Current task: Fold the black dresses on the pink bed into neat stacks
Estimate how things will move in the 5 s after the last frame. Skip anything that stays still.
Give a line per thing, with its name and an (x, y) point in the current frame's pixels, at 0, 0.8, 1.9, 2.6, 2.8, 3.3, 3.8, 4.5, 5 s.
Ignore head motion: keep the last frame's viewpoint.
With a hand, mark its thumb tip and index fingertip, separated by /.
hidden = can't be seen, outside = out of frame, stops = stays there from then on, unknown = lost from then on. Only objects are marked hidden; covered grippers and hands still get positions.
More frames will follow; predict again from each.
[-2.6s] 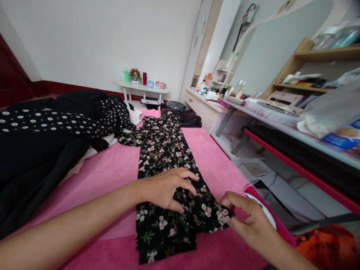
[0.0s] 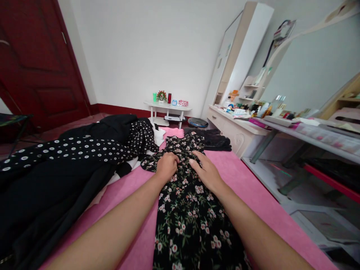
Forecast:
black floral dress: (187, 191) (184, 191) (192, 198) (190, 204) (191, 196) (189, 199) (191, 188) (187, 169) (191, 183)
left hand: (174, 161)/(179, 163) (150, 155)/(152, 152) (199, 203)/(203, 182) (203, 210)/(202, 190) (204, 214)/(205, 192) (193, 187)/(197, 188) (184, 166)/(184, 166) (201, 176)/(203, 177) (186, 160)/(187, 158)
right hand: (192, 163)/(192, 157) (193, 164)/(192, 160) (211, 157)/(201, 161) (201, 164)/(201, 164) (202, 166)/(202, 167) (201, 165)/(200, 166) (198, 166)/(197, 167) (197, 144)/(196, 141) (198, 151)/(200, 153)

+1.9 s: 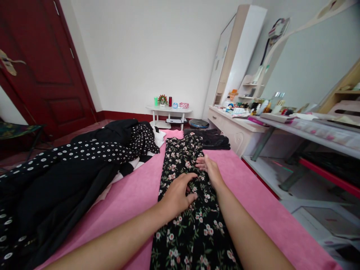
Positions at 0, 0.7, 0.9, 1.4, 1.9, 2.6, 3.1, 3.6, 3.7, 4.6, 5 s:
black floral dress: (188, 194) (186, 198) (188, 192) (187, 195) (188, 185) (185, 168) (190, 181) (188, 180) (188, 180) (186, 200) (183, 215)
left hand: (194, 197)/(198, 178) (195, 200)/(196, 184) (198, 205)/(199, 186) (186, 182)/(191, 182) (181, 164)/(182, 164) (196, 173)/(199, 173) (182, 159)/(184, 157) (173, 161)/(174, 164) (172, 161)/(173, 164) (170, 172)/(171, 165) (168, 177)/(173, 171)
right hand: (206, 154)/(198, 160) (197, 161)/(198, 162) (198, 164)/(199, 165) (198, 163)/(197, 164) (195, 164)/(195, 165) (195, 143)/(194, 141) (196, 151)/(198, 152) (201, 145)/(200, 146) (200, 147)/(199, 148) (201, 263)/outside (198, 179)/(204, 184)

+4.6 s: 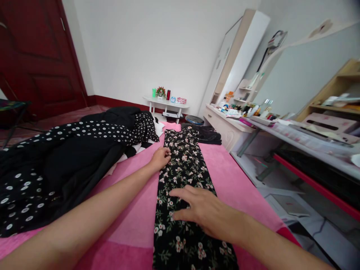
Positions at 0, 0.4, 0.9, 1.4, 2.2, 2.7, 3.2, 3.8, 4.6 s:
black floral dress: (184, 178) (185, 183) (187, 185) (186, 183) (183, 183) (185, 175) (184, 173) (180, 172) (194, 120)
left hand: (169, 157)/(171, 152) (174, 156)/(177, 153) (189, 175)/(192, 168) (170, 240)/(186, 251) (171, 246)/(187, 259) (168, 152)/(168, 148) (173, 147)/(168, 141) (167, 145)/(164, 140) (172, 123)/(176, 110)
right hand: (196, 214)/(179, 221) (199, 158)/(203, 162) (216, 162)/(216, 165) (222, 246)/(218, 253) (208, 228)/(200, 231) (198, 157)/(199, 159) (198, 150)/(201, 147) (193, 146)/(197, 145) (211, 129)/(209, 124)

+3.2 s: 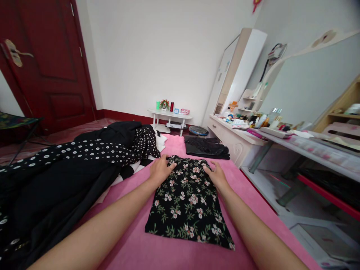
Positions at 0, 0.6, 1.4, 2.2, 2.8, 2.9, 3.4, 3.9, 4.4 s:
black floral dress: (188, 197) (183, 193) (198, 135) (186, 181) (192, 180) (191, 176) (197, 178) (208, 134) (207, 142)
left hand: (175, 164)/(169, 158) (169, 161)/(165, 156) (173, 140)/(177, 126) (171, 171)/(161, 167) (189, 182)/(188, 176) (200, 199)/(202, 180) (169, 167)/(174, 168) (170, 168)/(172, 173) (171, 171)/(174, 172)
right hand: (204, 168)/(207, 163) (198, 162)/(203, 161) (218, 146)/(216, 140) (203, 171)/(211, 170) (195, 166)/(200, 163) (187, 165)/(194, 163) (199, 173)/(196, 169) (215, 126)/(210, 123) (203, 147)/(201, 140)

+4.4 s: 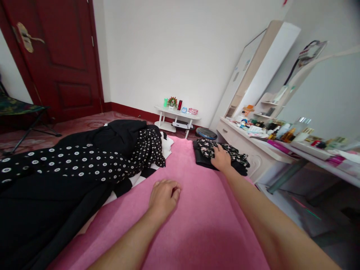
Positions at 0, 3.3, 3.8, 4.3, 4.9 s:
black dress with polka-dot sleeves: (82, 173) (82, 173) (82, 173) (82, 173) (64, 177)
right hand: (216, 159)/(214, 150) (192, 200)/(195, 187) (192, 199)/(196, 187) stops

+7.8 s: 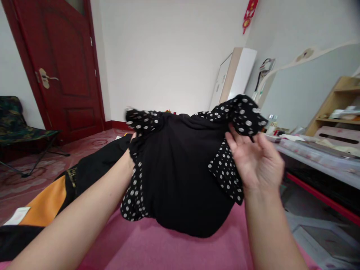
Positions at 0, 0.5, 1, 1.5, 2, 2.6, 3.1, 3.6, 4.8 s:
black dress with polka-dot sleeves: (186, 169) (175, 182) (176, 177) (174, 173) (175, 168) (171, 170) (172, 168) (172, 169) (172, 214)
right hand: (257, 136)/(257, 125) (202, 182)/(206, 185) (195, 199)/(190, 186) (197, 167)/(198, 173) (182, 184)/(185, 187) (185, 185)/(187, 173) (179, 188)/(185, 179) (182, 184)/(185, 178) unknown

